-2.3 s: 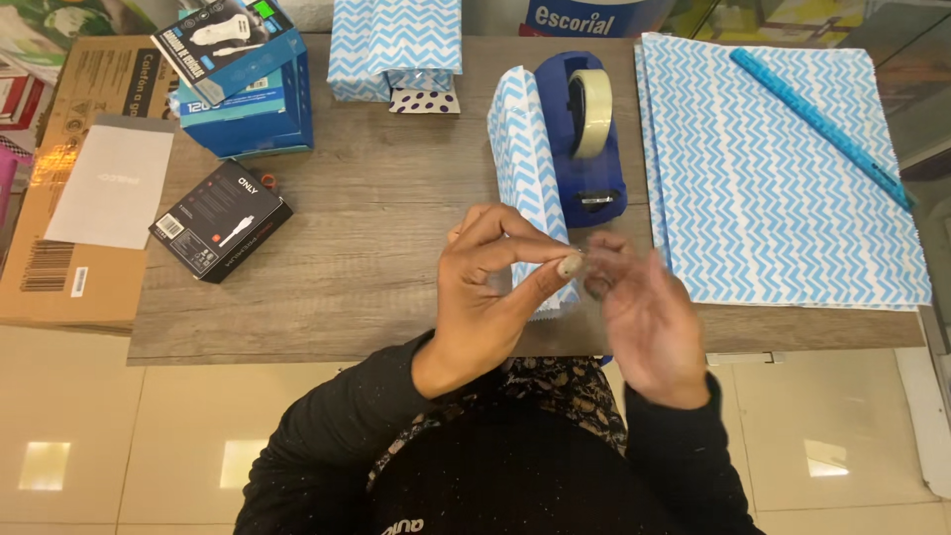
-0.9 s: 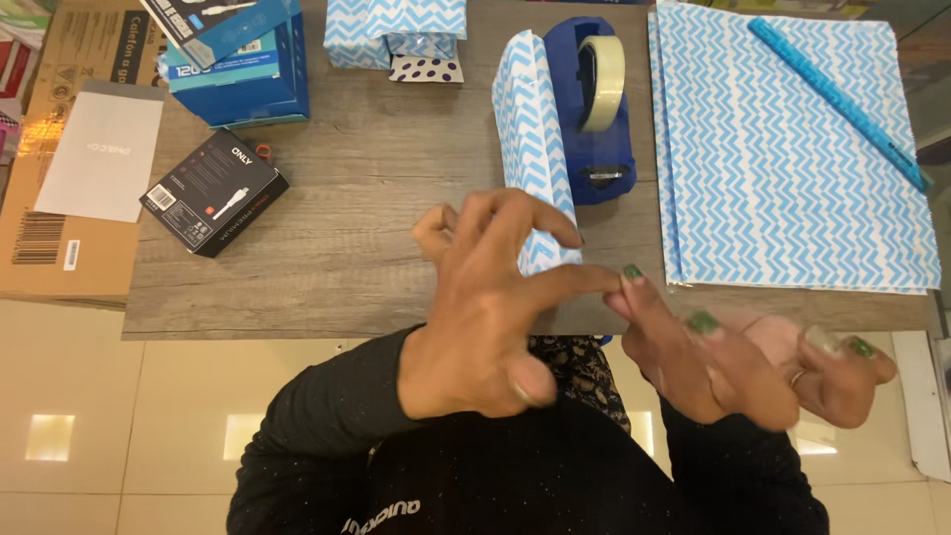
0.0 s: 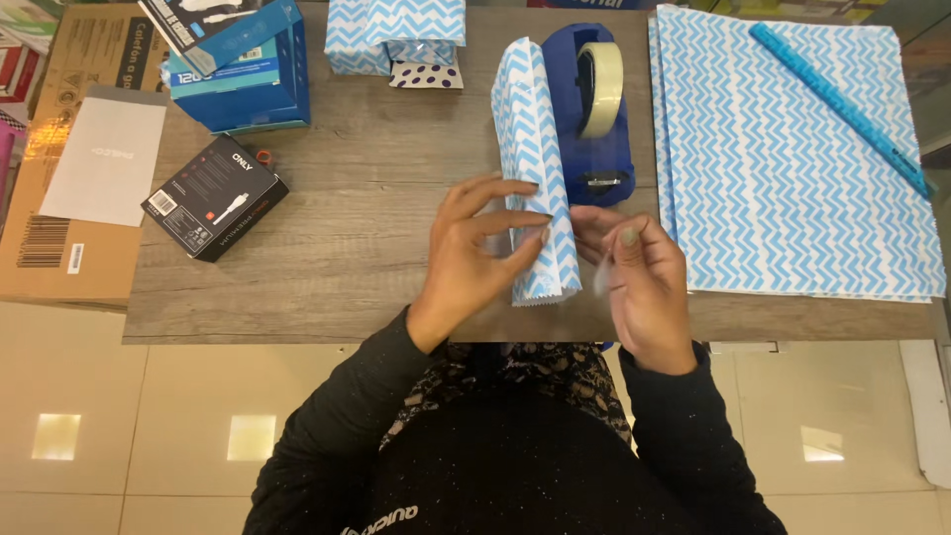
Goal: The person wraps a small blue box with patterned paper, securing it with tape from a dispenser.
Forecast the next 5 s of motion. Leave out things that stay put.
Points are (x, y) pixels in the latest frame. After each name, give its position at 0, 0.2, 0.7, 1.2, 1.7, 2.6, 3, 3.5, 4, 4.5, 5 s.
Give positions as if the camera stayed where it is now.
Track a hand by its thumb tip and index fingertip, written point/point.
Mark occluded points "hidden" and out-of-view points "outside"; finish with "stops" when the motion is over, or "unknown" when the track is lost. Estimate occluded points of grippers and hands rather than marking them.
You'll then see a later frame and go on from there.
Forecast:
strip of clear tape: (606, 270) (610, 262) (614, 222) (562, 202) (558, 203) (556, 201) (552, 201) (549, 199) hidden hidden hidden
left hand: (541, 234)/(547, 223) (548, 243)/(547, 219) (558, 256)/(548, 214) (559, 254)/(514, 151) (560, 256)/(518, 159) (565, 243)/(565, 233) (561, 247)/(563, 230) (557, 245)/(561, 230) (550, 238)/(553, 230) (555, 239)/(558, 232) (525, 194)/(514, 155)
right hand: (624, 226)/(607, 247) (625, 231)/(608, 248) (630, 203)/(620, 225) (558, 157)/(567, 180) (552, 156)/(565, 186) (547, 151)/(551, 168) (535, 159)/(549, 156) (534, 184)/(564, 123) (532, 151)/(568, 111) (584, 125)/(618, 112) (630, 200)/(617, 239)

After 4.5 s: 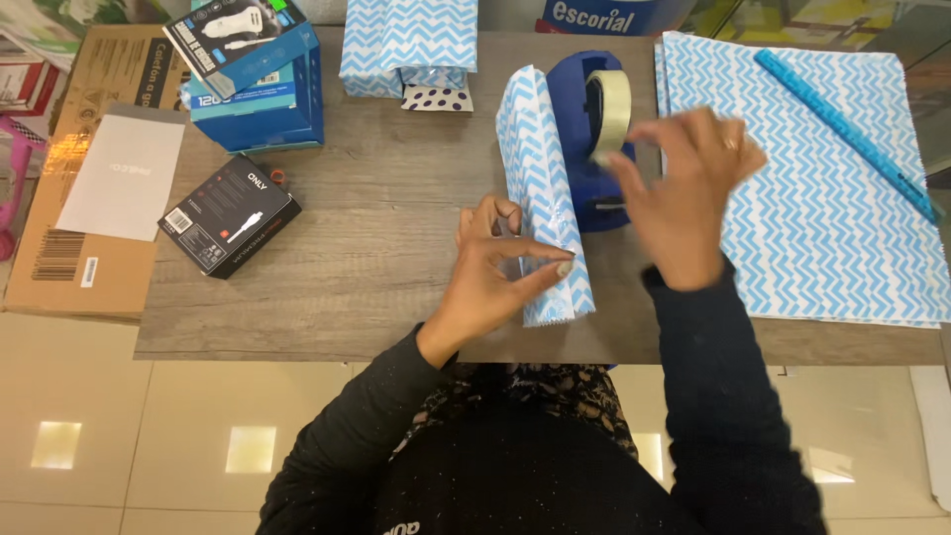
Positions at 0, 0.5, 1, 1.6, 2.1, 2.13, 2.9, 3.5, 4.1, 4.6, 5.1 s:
small blue box in blue zigzag wrapping paper: (542, 195) (547, 198) (506, 215) (491, 227) (492, 229) (491, 232) (553, 258) (518, 239) (532, 257) (528, 262) (517, 267)
blue tape dispenser with tape roll: (593, 140) (593, 140) (593, 140) (593, 140) (587, 141) (588, 139) (567, 138) stops
left hand: (566, 267)/(569, 260) (536, 223)/(527, 185) (509, 226)/(454, 168) (452, 256)/(418, 182) (462, 254)/(442, 189) (462, 253)/(445, 192) (487, 291)/(470, 226) (490, 269)/(415, 169) (487, 302)/(460, 246) (489, 296)/(479, 272) (487, 291)/(474, 268)
right hand: (595, 155)/(629, 144) (640, 228)/(626, 266) (542, 276)/(520, 247) (551, 250)/(570, 202) (602, 212)/(625, 189) (602, 211)/(626, 188) (553, 272)/(579, 216) (553, 245)/(626, 135) (556, 293)/(650, 202) (554, 297)/(617, 231) (571, 300)/(578, 260)

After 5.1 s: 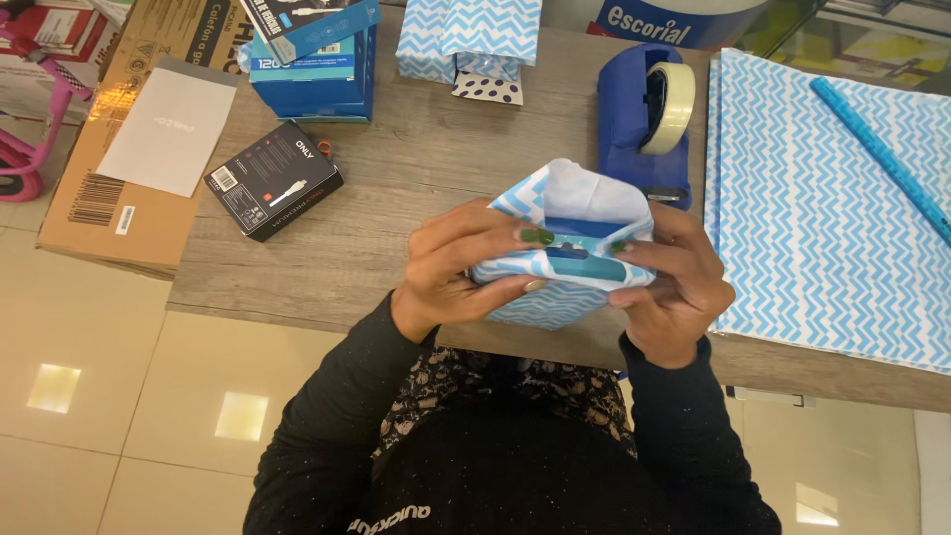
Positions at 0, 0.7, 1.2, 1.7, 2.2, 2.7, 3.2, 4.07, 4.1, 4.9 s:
small blue box in blue zigzag wrapping paper: (568, 253) (513, 193) (522, 195) (532, 199) (599, 208) (600, 242) (589, 239) (590, 242) (590, 242) (587, 219)
left hand: (538, 272)/(533, 245) (455, 132)/(428, 89) (469, 138)/(440, 93) (486, 159)/(433, 101) (536, 249)/(515, 229) (533, 254)/(533, 253) (534, 253)/(536, 251) (543, 252)/(548, 238) (544, 253)/(546, 237) (548, 240)/(545, 213)
right hand: (615, 293)/(625, 255) (565, 302)/(573, 246) (579, 282)/(584, 261) (567, 318)/(586, 288) (602, 283)/(705, 194) (632, 267)/(704, 244) (622, 282)/(657, 251) (659, 251)/(660, 242) (661, 253)/(662, 244) (648, 248)/(656, 225)

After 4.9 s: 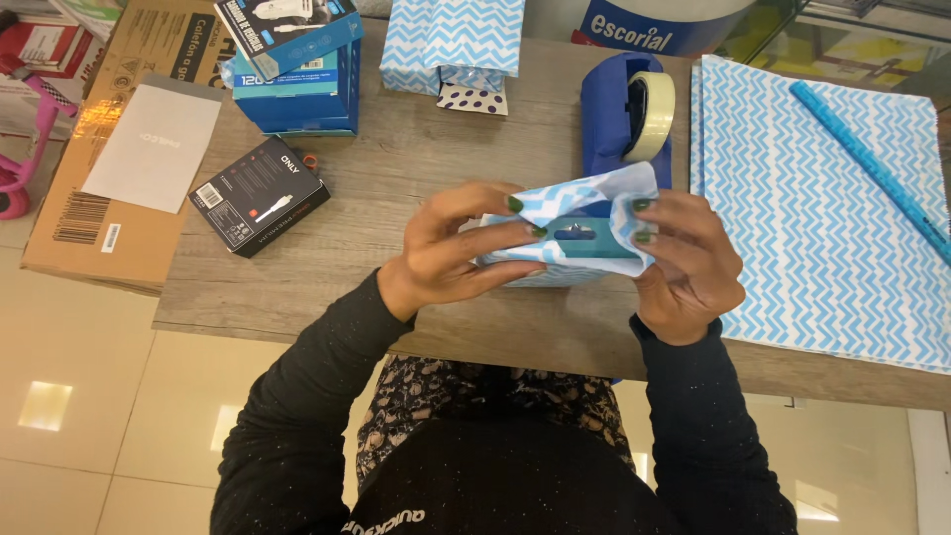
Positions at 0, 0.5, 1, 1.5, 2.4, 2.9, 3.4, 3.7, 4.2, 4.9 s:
small blue box in blue zigzag wrapping paper: (572, 233) (570, 232) (557, 211) (528, 178) (546, 177) (531, 165) (569, 270) (568, 271) (598, 260) (619, 254)
left hand: (535, 255)/(530, 229) (538, 265)/(532, 251) (519, 237)/(514, 218) (484, 171)/(445, 107) (497, 163)/(411, 83) (492, 200)/(430, 123) (506, 300)/(518, 257) (512, 292)/(507, 284) (525, 275)/(519, 267) (533, 263)/(542, 264)
right hand: (633, 261)/(641, 238) (629, 265)/(622, 252) (569, 300)/(646, 224) (587, 287)/(571, 285) (606, 288)/(624, 282) (614, 341)/(695, 271) (634, 264)/(652, 275) (617, 298)/(661, 285) (680, 268)/(731, 242) (659, 180)/(593, 133)

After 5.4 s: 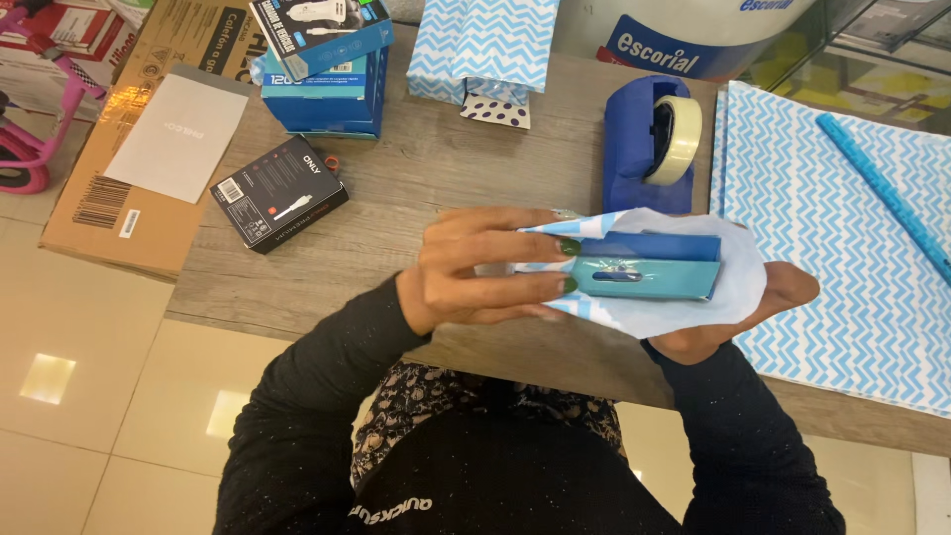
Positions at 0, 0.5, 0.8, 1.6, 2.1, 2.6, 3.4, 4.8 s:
small blue box in blue zigzag wrapping paper: (636, 270) (634, 258) (635, 262) (628, 258) (626, 255) (610, 260) (607, 260) (614, 255)
left hand: (552, 304)/(563, 279) (558, 279)/(581, 281) (549, 292)/(557, 239) (560, 235)/(547, 169) (565, 306)/(558, 250) (550, 268)/(548, 261) (552, 282)/(541, 266) (554, 277)/(553, 275)
right hand: (561, 253)/(598, 149) (672, 300)/(780, 283) (650, 222)/(685, 226) (669, 276)/(739, 282) (661, 309)/(706, 275) (651, 289)/(670, 273) (683, 291)/(677, 282) (683, 280)/(686, 273)

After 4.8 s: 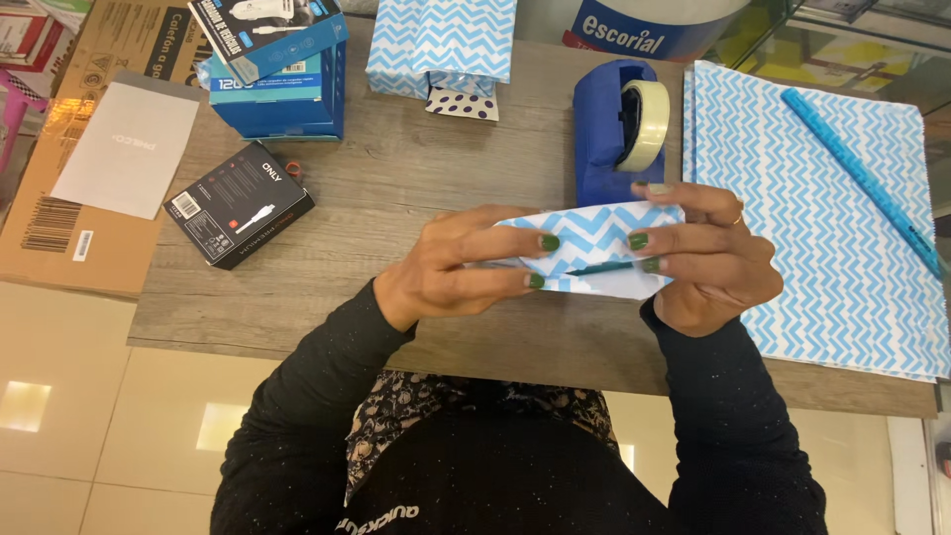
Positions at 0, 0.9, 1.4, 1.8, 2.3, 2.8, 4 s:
small blue box in blue zigzag wrapping paper: (587, 250) (584, 244) (577, 233) (568, 219) (564, 211) (562, 209) (551, 206)
left hand: (528, 277)/(526, 276) (546, 273)/(553, 288) (551, 280)/(562, 286) (539, 275)/(537, 260) (530, 278)/(519, 227) (530, 279)/(522, 222) (539, 286)/(533, 278)
right hand: (657, 271)/(660, 263) (638, 234)/(663, 211) (647, 237)/(638, 217) (617, 263)/(646, 236) (614, 279)/(642, 253) (634, 271)/(642, 254) (559, 276)/(602, 192)

